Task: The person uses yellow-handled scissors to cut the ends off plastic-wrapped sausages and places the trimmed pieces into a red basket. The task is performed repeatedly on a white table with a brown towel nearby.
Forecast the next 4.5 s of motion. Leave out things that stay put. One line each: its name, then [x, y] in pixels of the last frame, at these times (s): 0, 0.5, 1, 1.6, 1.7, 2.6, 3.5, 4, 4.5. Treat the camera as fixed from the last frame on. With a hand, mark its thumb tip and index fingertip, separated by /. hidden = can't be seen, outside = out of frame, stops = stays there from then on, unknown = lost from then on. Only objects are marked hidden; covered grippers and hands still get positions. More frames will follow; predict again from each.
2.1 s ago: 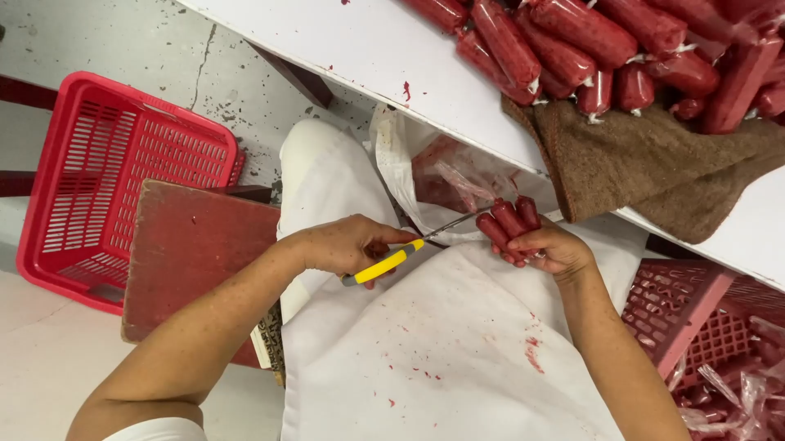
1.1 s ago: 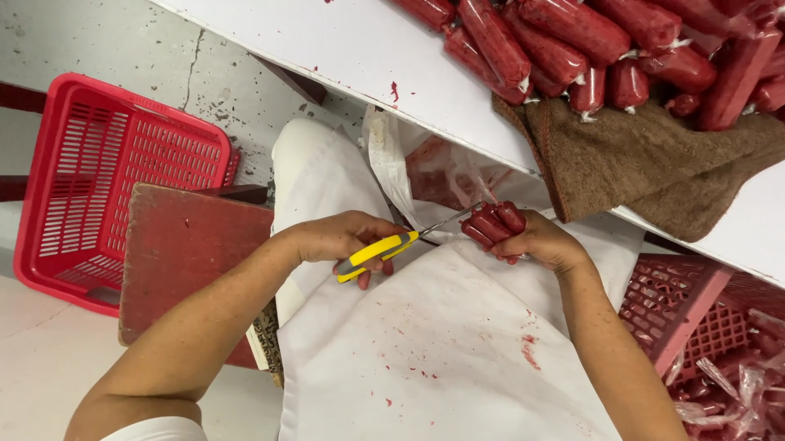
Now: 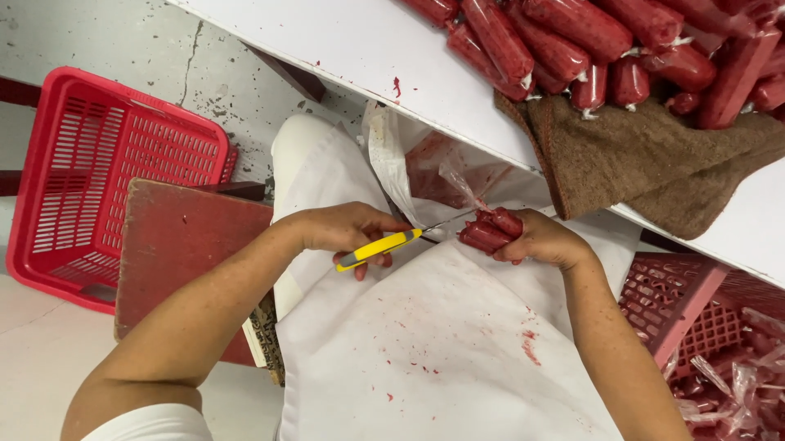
yellow-handled scissors: [402, 238] [402, 240] [400, 207] [440, 192] [436, 187] [432, 189] [432, 190] [440, 196] [441, 193]
bunch of red wrapped sausages: [491, 230] [490, 225] [507, 237] outside outside hidden hidden hidden hidden
bunch of red wrapped sausages: hidden hidden hidden hidden hidden hidden hidden [623, 393] [609, 349]
left hand: [381, 263]/[411, 236] [384, 268]/[411, 236] [394, 232]/[413, 195] [432, 193]/[445, 199] [426, 193]/[444, 182] [444, 202]/[428, 177] [440, 203]/[429, 180] [446, 203]/[438, 184] [448, 202]/[439, 183]
right hand: [493, 262]/[487, 237] [493, 252]/[495, 235] [509, 275]/[495, 225] outside outside [599, 397]/[620, 381] [609, 387]/[602, 371] [620, 420]/[628, 402] [590, 364]/[620, 337]

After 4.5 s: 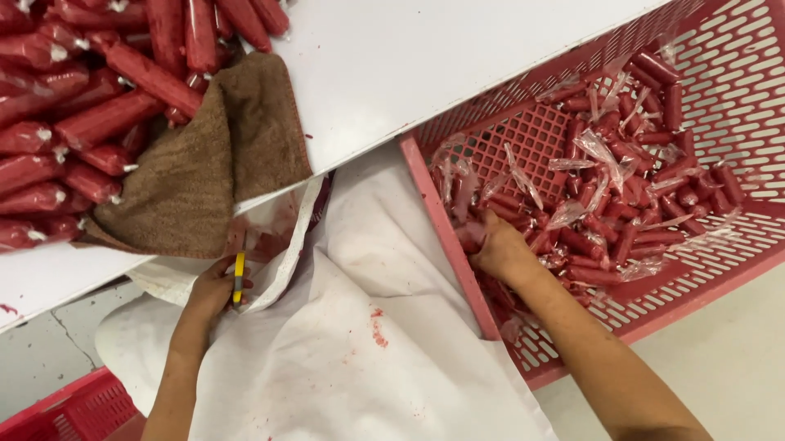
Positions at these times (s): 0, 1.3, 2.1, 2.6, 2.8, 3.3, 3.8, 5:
yellow-handled scissors: [239, 267] [243, 267] [148, 371] [184, 371] [188, 366] [181, 367] [182, 352] [168, 373]
bunch of red wrapped sausages: [473, 234] [487, 196] [315, 254] [268, 258] [255, 264] [234, 287] [233, 292] [224, 290]
left hand: [244, 270]/[235, 260] [246, 270]/[239, 261] [147, 409]/[162, 351] [183, 407]/[195, 352] [186, 403]/[196, 348] [171, 407]/[192, 352] [171, 390]/[189, 339] [152, 415]/[182, 358]
right hand: [469, 260]/[475, 216] [486, 211]/[490, 176] [314, 281]/[313, 252] [272, 276]/[272, 264] [256, 281]/[256, 267] [233, 319]/[233, 282] [232, 329]/[231, 287] [238, 313]/[220, 289]

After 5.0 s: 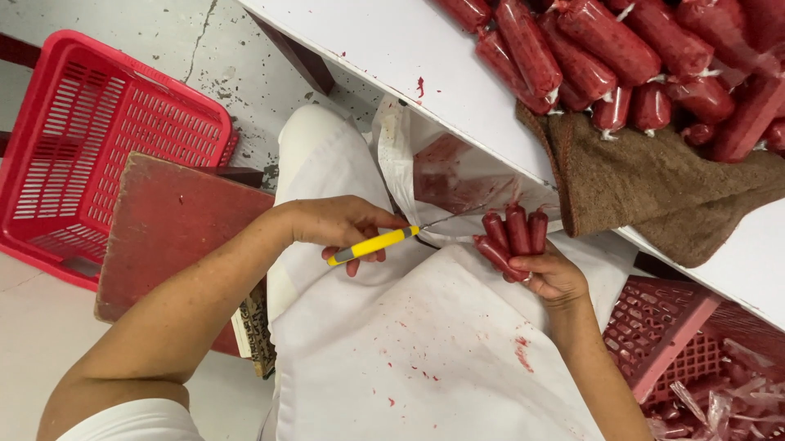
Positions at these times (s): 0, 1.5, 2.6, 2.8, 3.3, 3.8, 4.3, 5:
yellow-handled scissors: [399, 235] [404, 246] [423, 239] [423, 237] [400, 240] [396, 229] [390, 252] [399, 248]
bunch of red wrapped sausages: [512, 239] [492, 238] [489, 243] [489, 243] [475, 240] [482, 237] [510, 247] [499, 252]
left hand: [374, 256]/[402, 230] [379, 265]/[407, 234] [393, 261]/[426, 231] [393, 259]/[425, 226] [370, 262]/[401, 231] [366, 253]/[403, 220] [359, 273]/[391, 265] [359, 275]/[404, 246]
right hand: [506, 267]/[500, 230] [480, 268]/[487, 228] [469, 272]/[475, 222] [469, 271]/[474, 219] [462, 273]/[461, 226] [460, 271]/[460, 215] [519, 277]/[495, 227] [513, 279]/[479, 234]

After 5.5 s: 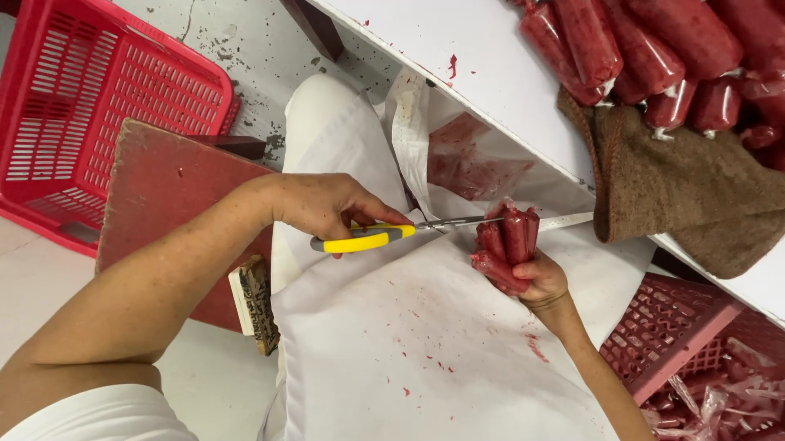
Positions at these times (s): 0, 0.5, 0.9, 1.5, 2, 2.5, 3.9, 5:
yellow-handled scissors: [392, 233] [382, 232] [384, 228] [423, 175] [464, 161] [530, 178] [491, 188] [478, 183]
bunch of red wrapped sausages: [505, 245] [501, 240] [495, 239] [523, 256] outside hidden hidden hidden
bunch of red wrapped sausages: hidden hidden hidden hidden hidden hidden [670, 370] [632, 348]
left hand: [356, 253]/[409, 223] [346, 251]/[396, 222] [344, 250]/[390, 226] [406, 189]/[435, 167] [476, 163]/[475, 161] [516, 172]/[530, 166] [488, 209]/[495, 166] [474, 199]/[478, 163]
right hand: [513, 274]/[493, 241] [507, 272]/[492, 228] [495, 276]/[490, 230] [502, 269]/[499, 257] outside unknown

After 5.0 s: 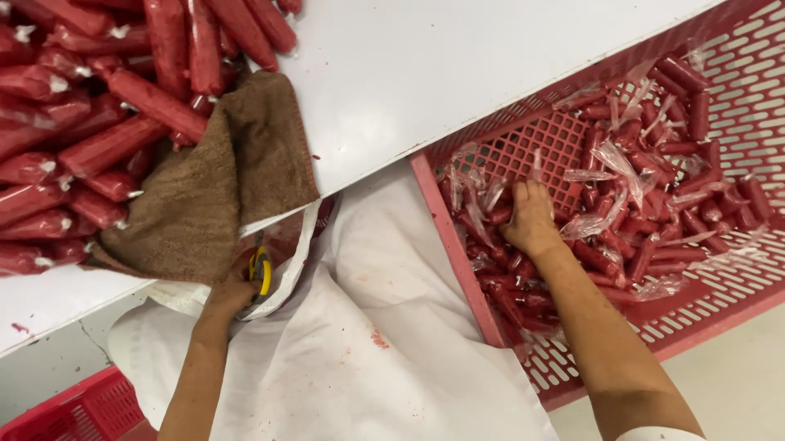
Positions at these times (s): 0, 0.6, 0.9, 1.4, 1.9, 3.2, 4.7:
yellow-handled scissors: [261, 265] [261, 264] [262, 264] [259, 266] [260, 266] [181, 380] [180, 364]
bunch of red wrapped sausages: [503, 208] [486, 223] [476, 221] [471, 196] [462, 190] [285, 261] [251, 294]
left hand: [264, 280]/[251, 252] [265, 279]/[250, 250] [264, 281]/[251, 250] [264, 280]/[252, 251] [266, 284]/[252, 248] [174, 421]/[192, 362] [167, 400]/[189, 351]
right hand: [505, 223]/[513, 192] [480, 253]/[485, 220] [471, 244]/[478, 211] [455, 214]/[472, 192] [448, 207]/[465, 182] [299, 284]/[286, 270] [267, 324]/[244, 290]

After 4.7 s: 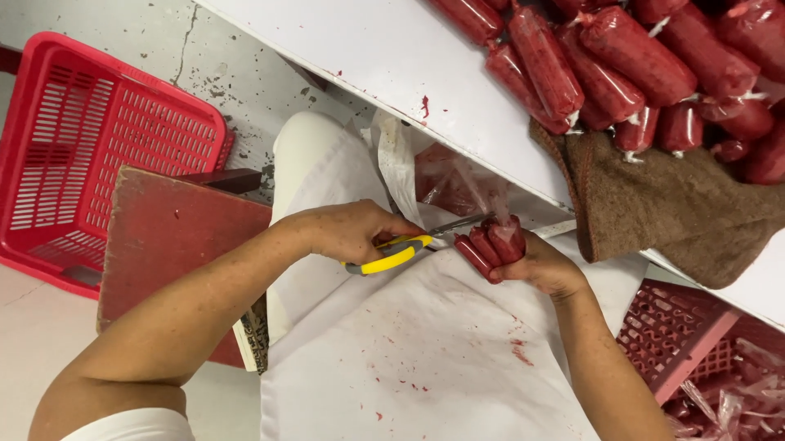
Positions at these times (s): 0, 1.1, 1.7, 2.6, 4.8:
left hand: [385, 265]/[418, 238] [375, 260]/[409, 233] [384, 283]/[414, 231] [379, 262]/[412, 229] unknown
right hand: [484, 283]/[480, 233] [489, 278]/[478, 230] [484, 262]/[489, 225] [478, 266]/[479, 225] unknown

